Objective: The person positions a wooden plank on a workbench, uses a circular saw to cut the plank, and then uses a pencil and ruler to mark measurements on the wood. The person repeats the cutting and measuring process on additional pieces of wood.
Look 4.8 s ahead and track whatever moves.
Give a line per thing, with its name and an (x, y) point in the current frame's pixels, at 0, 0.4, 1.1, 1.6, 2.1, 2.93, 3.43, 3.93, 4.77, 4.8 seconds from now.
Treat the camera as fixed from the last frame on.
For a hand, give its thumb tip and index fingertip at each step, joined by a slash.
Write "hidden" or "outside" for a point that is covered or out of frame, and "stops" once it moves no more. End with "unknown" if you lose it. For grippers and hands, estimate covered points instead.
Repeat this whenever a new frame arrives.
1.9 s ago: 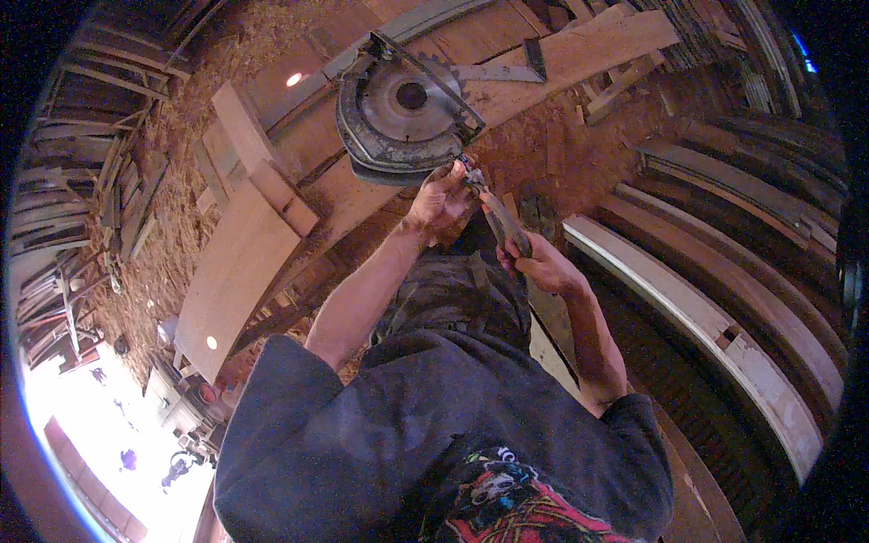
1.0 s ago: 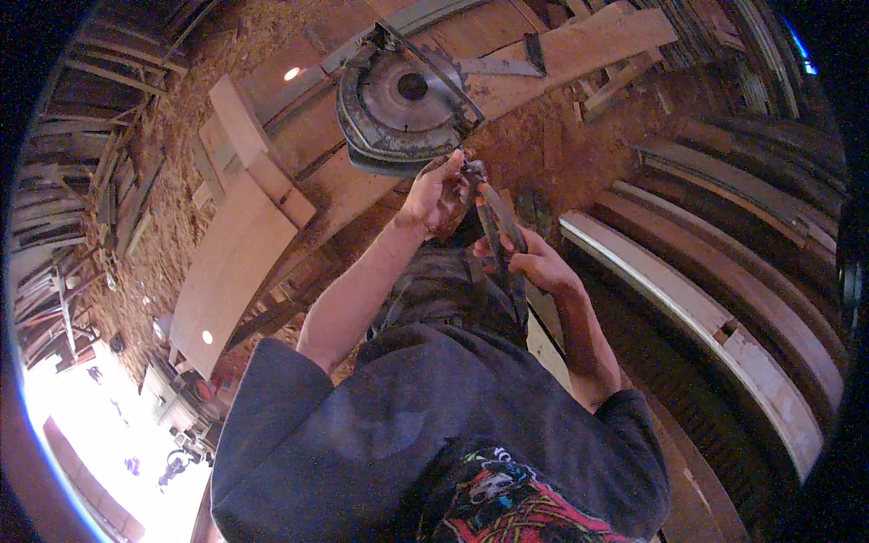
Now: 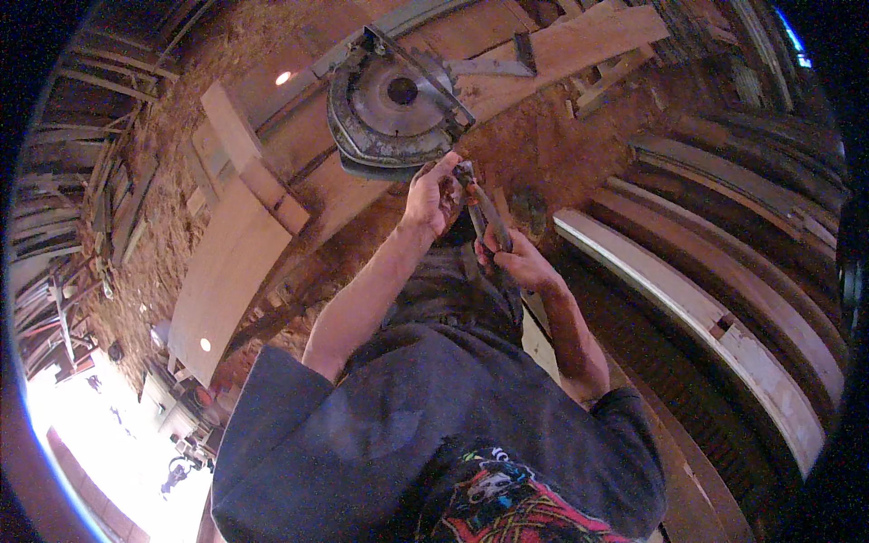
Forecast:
circular saw: (396, 105) (396, 105) (394, 103) (389, 122) (389, 139) (371, 98) (400, 95) (401, 98) (372, 123) (367, 129)
metal pliers: (483, 212) (484, 212) (515, 194) (586, 41) (579, 30) (579, 30) (579, 30) hidden hidden hidden
steel try square with black handle: (493, 67) (493, 67) (493, 67) (493, 67) (474, 67) (504, 60) (507, 58) (539, 69) hidden hidden
left hand: (447, 151)/(460, 159) (453, 151)/(463, 160) (368, 138)/(356, 139) (343, 184)/(343, 182) (385, 187)/(391, 174) (401, 76)/(388, 91) (445, 62)/(431, 80) (423, 172)/(412, 172) (291, 328)/(297, 318) (280, 338)/(284, 326)
right hand: (487, 254)/(485, 253) (495, 261)/(495, 252) (528, 246)/(522, 234) (577, 72)/(583, 67) (521, 90)/(513, 66) (552, 83)/(544, 59) (548, 71)/(542, 50) (440, 98)/(429, 92) (369, 88)/(354, 81) (349, 101)/(339, 96)

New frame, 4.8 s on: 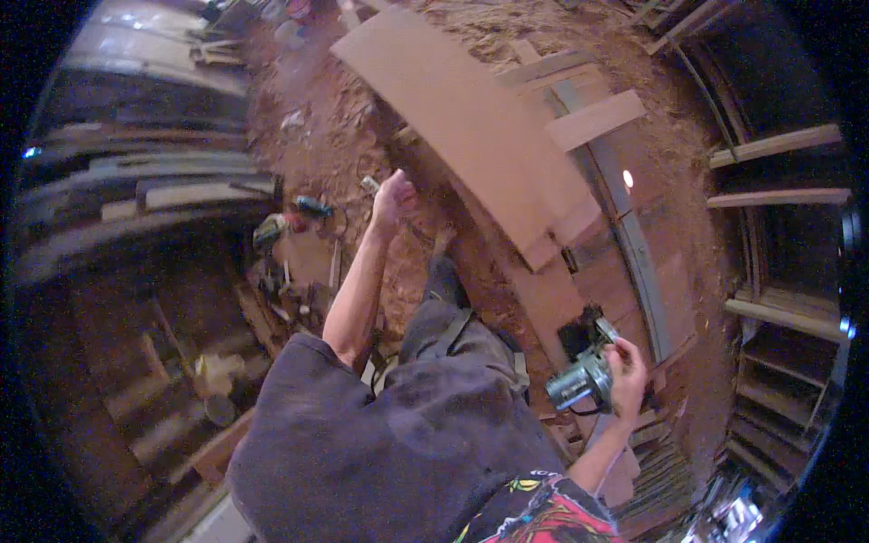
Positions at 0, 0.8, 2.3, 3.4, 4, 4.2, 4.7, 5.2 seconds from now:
circular saw: (587, 369) (608, 362) stops
wide wooden plank with notched ends: (472, 132) (465, 107) (444, 73) (445, 55) (554, 113) (554, 113) (554, 113) (504, 133)
left hand: (395, 175)/(404, 174) (400, 74)/(402, 81) (478, 36)/outside (464, 104)/(504, 92) (461, 118)/(510, 86) (461, 198)/(486, 181) (361, 264)/(394, 283) (489, 169)/(539, 144)
right hand: (611, 354)/(617, 340) (563, 255)/(551, 256) (541, 243)/(583, 208) (512, 205)/(553, 170) (606, 265)/(590, 248) (601, 249)/(580, 232) (592, 245)/(575, 230) (626, 247)/(609, 213)

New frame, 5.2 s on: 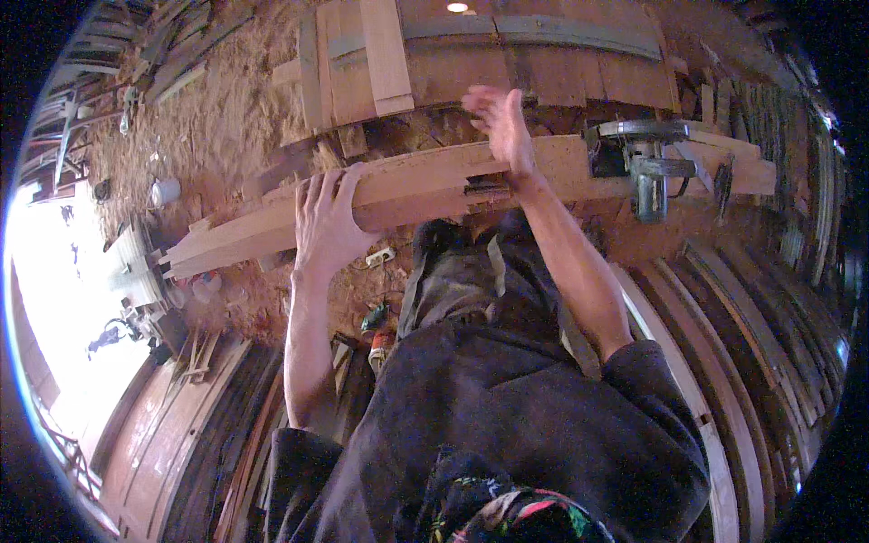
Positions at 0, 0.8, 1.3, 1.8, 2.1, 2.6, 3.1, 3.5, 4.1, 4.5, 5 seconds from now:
wide wooden plank with notched ends: (339, 204) (339, 205) (333, 210) (321, 209) (323, 210) (321, 214) (329, 218) (330, 217) (275, 225) stops
left hand: (377, 227)/(361, 165) (374, 225)/(355, 170) (366, 225)/(349, 175) (352, 232)/(329, 183) (352, 232)/(331, 183) (348, 235)/(329, 185) (348, 235)/(329, 184) (347, 234)/(330, 183) (405, 235)/(371, 166) (494, 283)/(498, 251) (444, 351)/(446, 355)
right hand: (518, 89)/(471, 88) (560, 112)/(519, 106) (506, 126)/(448, 139) (541, 98)/(493, 95) (500, 101)/(457, 97) (523, 117)/(492, 106) (538, 123)/(508, 115) (516, 95)/(480, 95) (536, 142)/(511, 137) (574, 191)/(555, 192) (517, 181)/(511, 174)

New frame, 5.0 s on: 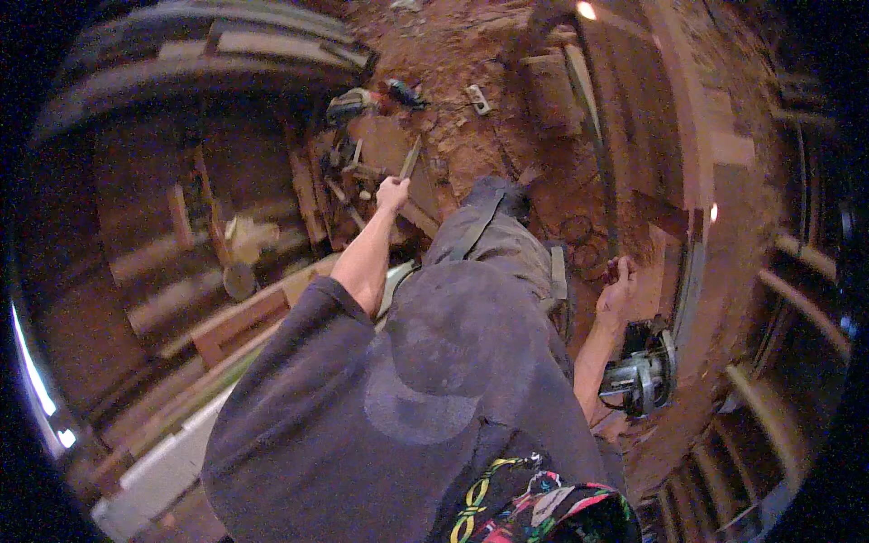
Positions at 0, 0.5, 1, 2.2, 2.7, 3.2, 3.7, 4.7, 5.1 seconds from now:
wooden marking gauge: hidden (355, 169) (355, 169) (364, 174) (340, 187) (344, 233) (352, 211) (352, 186) (352, 186)
left hand: (409, 180)/(398, 181) (416, 270)/(411, 270) (395, 203)/(394, 205) (387, 167)/(390, 180) (370, 185)/(378, 190) (373, 233)/(371, 243) (390, 220)/(381, 217) (379, 235)/(381, 245) (350, 219)/(361, 226)
right hand: (621, 261)/(622, 254) (588, 219)/(583, 228) (574, 257)/(583, 266) (510, 208)/(518, 215) (505, 208)/(511, 217) (515, 204)/(520, 213) (521, 204)/(528, 212) (490, 197)/(501, 206) (524, 192)/(537, 196)

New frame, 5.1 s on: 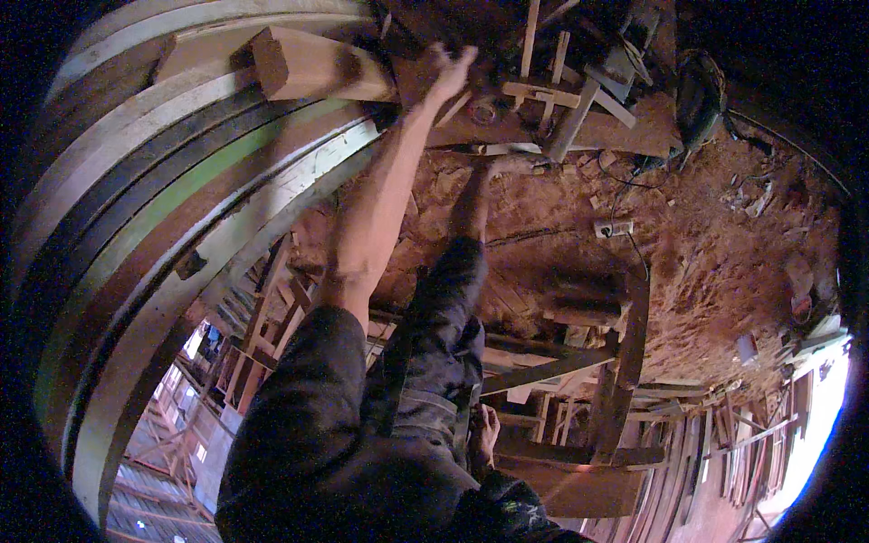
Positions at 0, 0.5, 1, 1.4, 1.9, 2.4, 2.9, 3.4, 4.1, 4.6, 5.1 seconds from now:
steel try square with black handle: hidden hidden hidden hidden hidden (316, 373) (316, 373) (321, 376) (354, 500) (443, 529) (479, 511)
black pencil: hidden hidden (402, 17) (439, 166) (490, 423) (306, 384) hidden hidden (316, 484) (409, 504) (428, 482)
left hand: (479, 49)/(461, 54) (424, 16)/(409, 18) (422, 14)/(394, 13) (539, 294)/(539, 286) (475, 432)/(482, 417) (510, 451)/(520, 438) (461, 446)/(475, 439) (459, 438)/(474, 433) (389, 496)/(400, 485) (485, 509)/(496, 503) (531, 506)/(548, 504)
right hand: (479, 409)/(477, 402) (470, 404)/(464, 406) (459, 400)/(454, 400) (475, 380)/(490, 377) (461, 425)/(482, 424) (320, 386)/(314, 383) (314, 350)/(309, 344) (312, 355)/(312, 355) (330, 483)/(327, 477) (426, 505)/(425, 503) (439, 485)/(444, 478)

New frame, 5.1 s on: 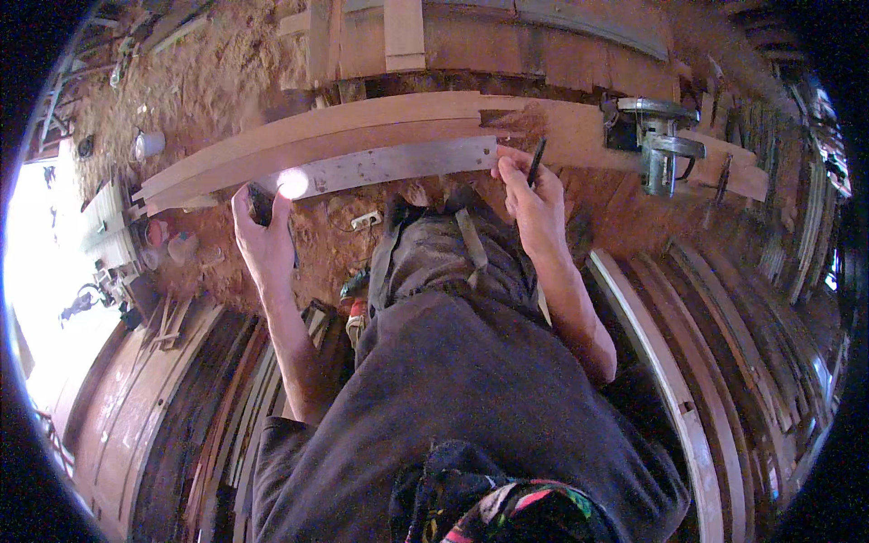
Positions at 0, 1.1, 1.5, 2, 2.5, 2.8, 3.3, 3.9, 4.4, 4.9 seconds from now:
steel try square with black handle: (380, 166) (382, 173) (381, 170) (383, 169) (381, 161) (366, 192) (324, 292) (252, 328) (135, 269) (120, 234)
black pencil: (536, 162) (557, 170) (554, 173) (549, 176) (548, 180) (571, 210) (444, 234) (296, 272) (163, 181) (164, 191)
left hand: (282, 193)/(253, 186) (285, 187)/(254, 185) (283, 187)/(254, 182) (283, 187)/(256, 181) (290, 178)/(256, 177) (280, 207)/(251, 200) (310, 286)/(296, 280) (297, 316)/(295, 313) (146, 255)/(148, 250) (142, 218)/(144, 213)
right hand: (509, 159)/(499, 155) (519, 149)/(529, 143) (511, 152)/(524, 148) (509, 154)/(518, 150) (506, 151)/(522, 148) (556, 169)/(546, 177) (412, 252)/(425, 257) (286, 301)/(305, 302) (146, 164)/(165, 183) (156, 181)/(161, 178)

